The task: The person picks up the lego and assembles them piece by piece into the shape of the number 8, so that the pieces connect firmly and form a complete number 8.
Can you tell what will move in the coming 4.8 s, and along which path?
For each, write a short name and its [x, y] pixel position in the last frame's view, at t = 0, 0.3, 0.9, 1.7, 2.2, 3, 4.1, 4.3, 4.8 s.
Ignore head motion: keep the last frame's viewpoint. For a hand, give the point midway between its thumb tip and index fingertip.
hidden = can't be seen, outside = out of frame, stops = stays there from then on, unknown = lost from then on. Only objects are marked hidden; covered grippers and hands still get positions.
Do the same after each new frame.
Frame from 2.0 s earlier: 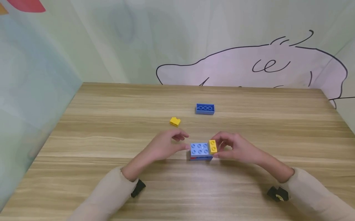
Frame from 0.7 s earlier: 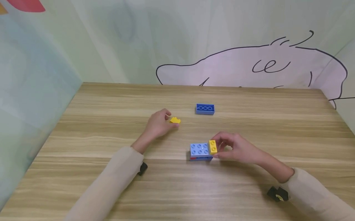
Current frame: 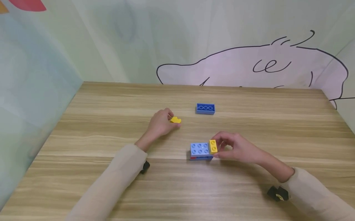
small yellow lego brick: [176, 120] [176, 120] [176, 121] [177, 121] [180, 123] [188, 133] [194, 145] stops
left hand: [170, 121] [170, 121] [170, 121] [171, 120] [173, 124] [181, 134] [188, 145] stops

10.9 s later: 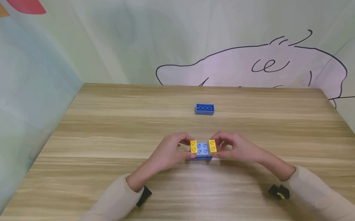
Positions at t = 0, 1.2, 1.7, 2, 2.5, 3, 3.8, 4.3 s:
right hand: [204, 149] [211, 129] [212, 122] [212, 117] [208, 111] [205, 109] [205, 110] [205, 115]

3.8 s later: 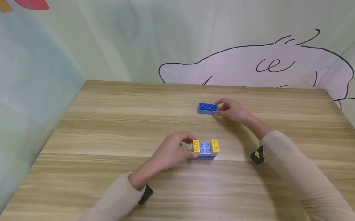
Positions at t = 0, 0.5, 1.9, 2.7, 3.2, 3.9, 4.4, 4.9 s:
blue 2x4 lego brick: [208, 109] [207, 114] [209, 116] [210, 120] stops
right hand: [207, 109] [208, 115] [210, 118] [212, 119] [212, 119] [210, 122] stops

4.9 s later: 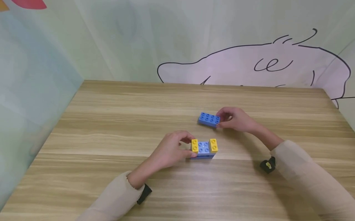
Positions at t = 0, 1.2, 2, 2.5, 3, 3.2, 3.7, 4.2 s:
blue 2x4 lego brick: [209, 120] [212, 130] [207, 140] [206, 142] stops
right hand: [210, 122] [213, 131] [211, 140] [210, 142] stops

